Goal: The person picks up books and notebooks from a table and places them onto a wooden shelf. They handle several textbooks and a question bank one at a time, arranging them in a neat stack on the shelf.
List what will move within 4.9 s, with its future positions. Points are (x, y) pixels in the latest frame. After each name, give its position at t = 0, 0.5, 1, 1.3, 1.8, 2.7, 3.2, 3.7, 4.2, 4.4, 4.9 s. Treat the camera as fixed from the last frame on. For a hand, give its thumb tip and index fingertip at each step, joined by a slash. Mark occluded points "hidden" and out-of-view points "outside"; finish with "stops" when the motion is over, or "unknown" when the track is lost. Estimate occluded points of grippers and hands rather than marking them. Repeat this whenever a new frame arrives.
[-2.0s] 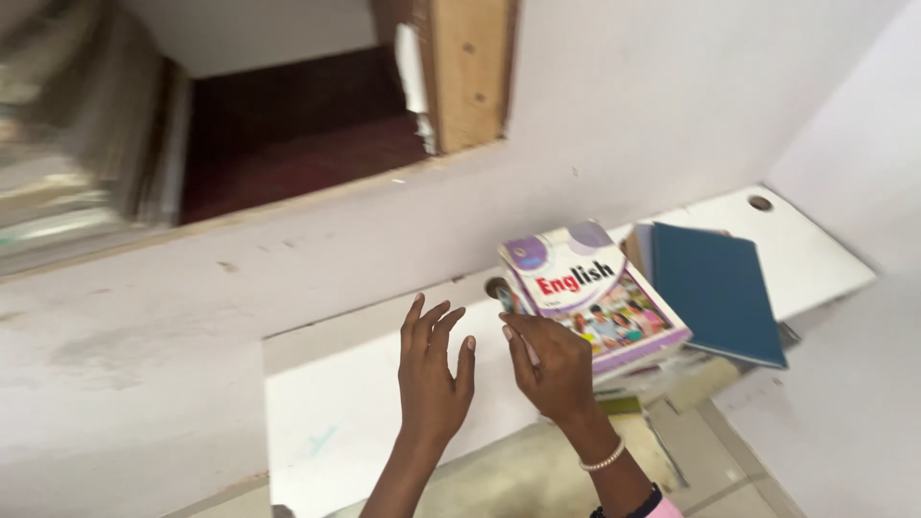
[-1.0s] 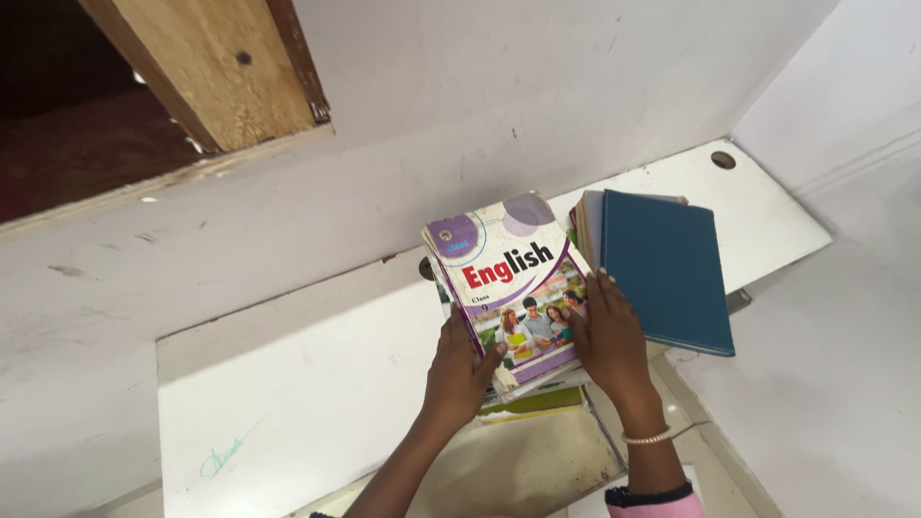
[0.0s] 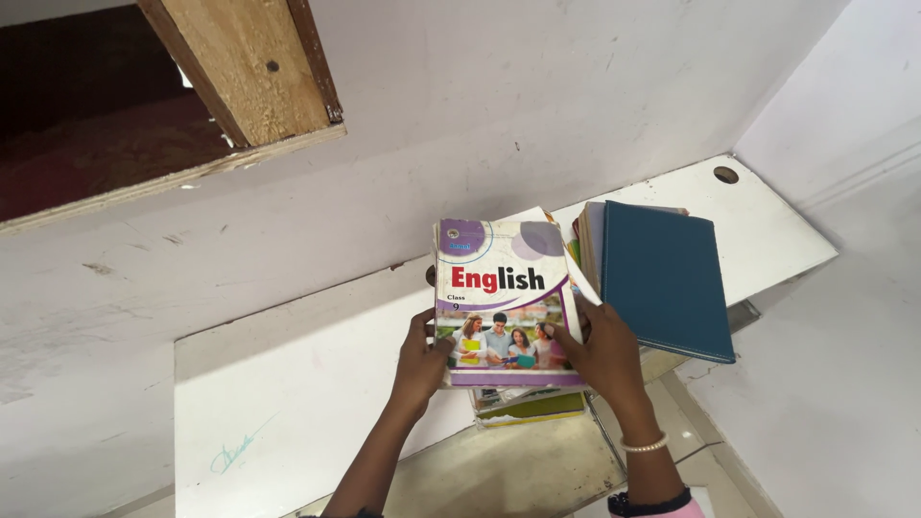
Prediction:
purple and white English textbook: (505, 302) (498, 304) (494, 301) (493, 309) (482, 308) (479, 353) (225, 291) (79, 191) outside (53, 138) (109, 146)
left hand: (453, 338)/(438, 313) (462, 340)/(439, 317) (460, 341)/(433, 323) (445, 339)/(432, 327) (420, 353)/(408, 320) (390, 394)/(375, 340) (86, 443)/(72, 361) outside outside (29, 326)/outside (28, 271)/(0, 195)
right hand: (550, 330)/(577, 299) (547, 334)/(563, 312) (536, 343)/(562, 299) (538, 341)/(546, 321) (544, 352)/(552, 310) (473, 335)/(491, 246) (397, 365)/(434, 263) (310, 196)/(330, 152) (20, 345)/(116, 84) (238, 295)/(127, 158) (298, 292)/(175, 161)

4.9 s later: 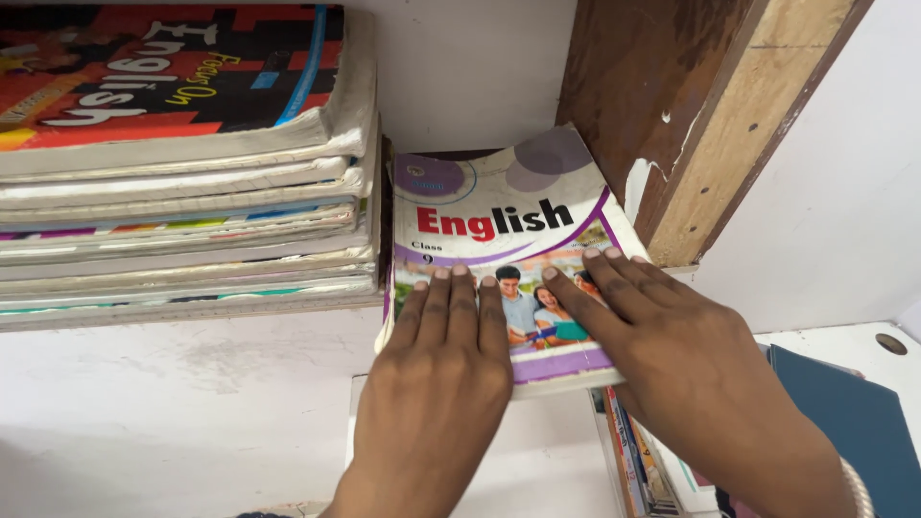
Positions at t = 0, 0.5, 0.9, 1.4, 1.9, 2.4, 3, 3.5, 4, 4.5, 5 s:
purple and white English textbook: (511, 255) (509, 224) (502, 224) (501, 221) (507, 217) (506, 217) (509, 222) (503, 210) (505, 210) (505, 206) (495, 216)
left hand: (478, 338)/(477, 285) (489, 313)/(480, 247) (493, 304)/(490, 244) (488, 295)/(487, 236) (487, 286)/(484, 233) (484, 286)/(481, 236) (479, 312)/(466, 245) (460, 274)/(462, 238) (458, 270)/(463, 237) (456, 265)/(464, 235) (482, 319)/(466, 272)
right hand: (609, 386)/(567, 277) (565, 351)/(543, 247) (572, 356)/(534, 245) (560, 335)/(531, 237) (509, 208)/(559, 215) (471, 172)/(519, 181) (548, 351)/(546, 250) (569, 306)/(543, 238) (595, 302)/(544, 240) (583, 296)/(548, 237) (617, 380)/(611, 341)

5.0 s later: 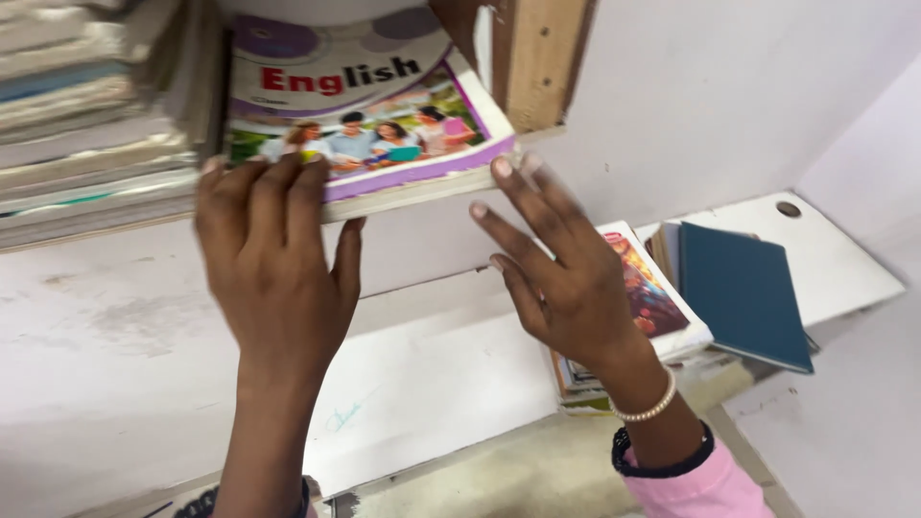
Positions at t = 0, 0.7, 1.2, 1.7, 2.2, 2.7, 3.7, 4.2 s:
white notebook with owl cover: (640, 292) (640, 292) (622, 285) (612, 288) (601, 295) (601, 300) (616, 299) (575, 248)
left hand: (355, 213)/(319, 159) (551, 342)/(553, 330) (572, 352)/(557, 315) (572, 350)/(550, 319) (566, 349)/(535, 315) (557, 349)/(531, 309) (558, 387)/(549, 314) (450, 413)/(424, 321)
right hand: (500, 254)/(480, 211) (609, 333)/(594, 316) (607, 329)/(654, 292) (595, 336)/(641, 293) (612, 332)/(642, 322) (618, 338)/(657, 346) (643, 355)/(632, 342) (647, 359)/(664, 294)

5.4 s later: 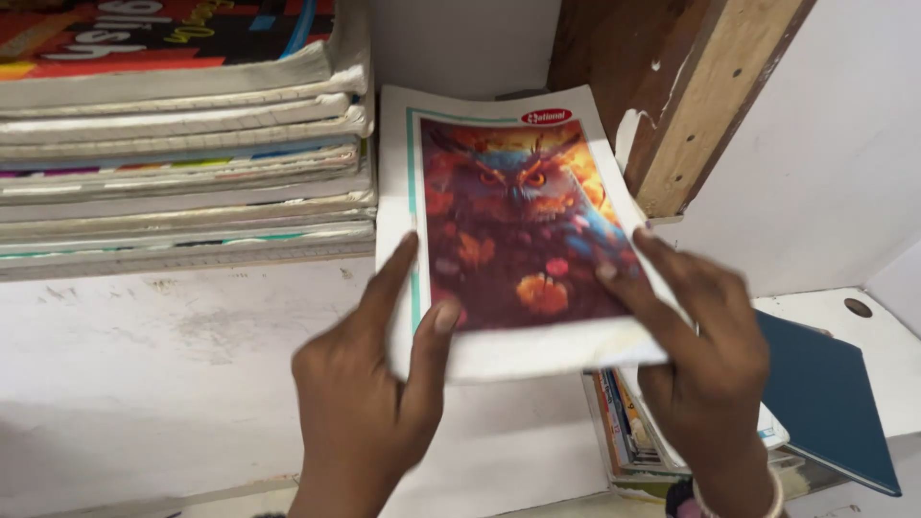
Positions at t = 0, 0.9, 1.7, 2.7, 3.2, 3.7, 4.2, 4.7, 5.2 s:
white notebook with owl cover: (514, 223) (503, 187) (505, 179) (507, 183) (508, 181) (508, 179) (505, 170) (500, 166) (501, 164)
left hand: (441, 307)/(400, 247) (556, 306)/(490, 219) (551, 292)/(487, 208) (549, 271)/(475, 232) (533, 284)/(517, 215) (496, 274)/(502, 238) (496, 256)/(499, 222) (485, 225)/(493, 198) (487, 234)/(499, 201)
right hand: (645, 314)/(609, 264) (548, 303)/(534, 221) (526, 302)/(538, 209) (533, 274)/(544, 210) (550, 264)/(586, 197) (577, 265)/(578, 229) (560, 267)/(570, 215) (558, 254)/(534, 193) (534, 272)/(545, 208)

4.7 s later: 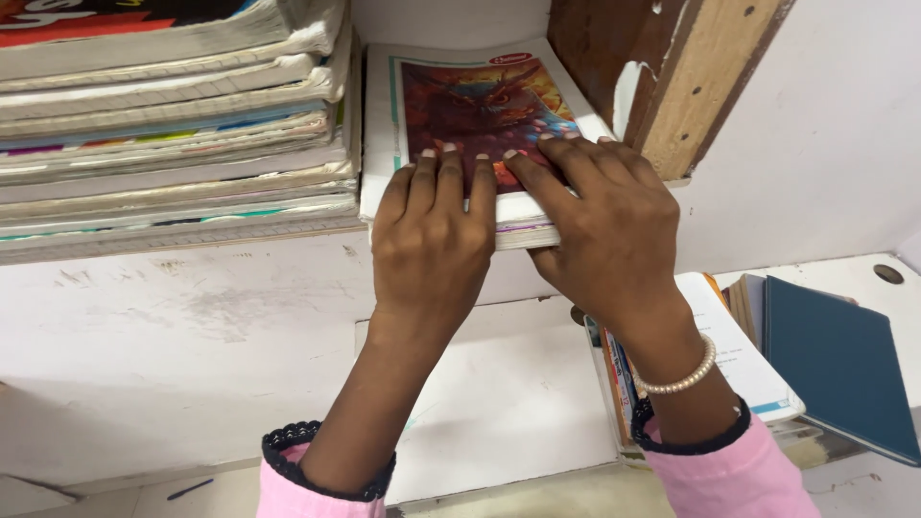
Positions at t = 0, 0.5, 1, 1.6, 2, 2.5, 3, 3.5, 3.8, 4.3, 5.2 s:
coverless white book with blue stripe: (719, 353) (719, 353) (719, 353) (719, 353) (703, 355) (686, 351) (679, 357) (678, 360) (680, 356) (685, 366) (681, 381)
left hand: (467, 189)/(474, 160) (470, 199)/(481, 164) (598, 311)/(613, 262) (640, 403)/(633, 356) (659, 401)/(627, 343) (646, 384)/(610, 350) (611, 377)/(586, 369) (634, 397)/(602, 378) (628, 375)/(601, 363) (632, 393)/(606, 366) (627, 411)/(594, 371)
right hand: (548, 219)/(517, 153) (522, 240)/(529, 168) (616, 323)/(637, 267) (686, 383)/(694, 355) (680, 386)/(699, 355) (692, 381)/(736, 359) (704, 393)/(730, 370) (700, 390)/(716, 382) (708, 387)/(721, 375) (721, 409)/(723, 408) (715, 428)/(698, 413)

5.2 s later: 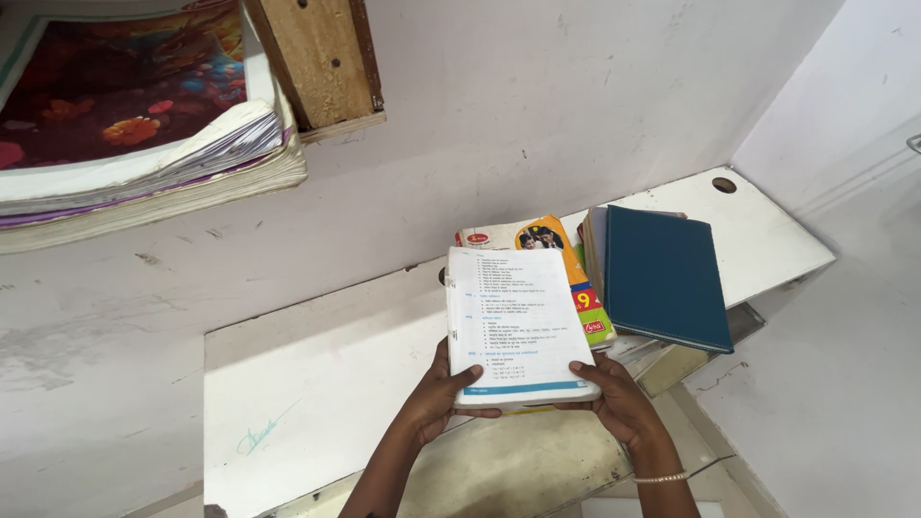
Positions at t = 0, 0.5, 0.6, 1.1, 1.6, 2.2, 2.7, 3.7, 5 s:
coverless white book with blue stripe: (517, 325) (557, 316) (572, 317) (511, 264) (207, 225) (150, 164) outside (139, 79) (128, 76)
left hand: (483, 366)/(460, 332) (503, 399)/(466, 317) (507, 410)/(463, 307) (363, 484)/(316, 340) (48, 451)/(43, 306) outside/(44, 234) (58, 341)/outside (204, 264)/(105, 114) (241, 231)/(101, 121)
right hand: (572, 362)/(565, 351) (636, 370)/(628, 352) (652, 372)/(654, 342) (636, 382)/(665, 320) (416, 331)/(424, 250) (363, 148)/(356, 161) (125, 375)/(83, 214) (180, 243)/(166, 95) (199, 207)/(203, 78)

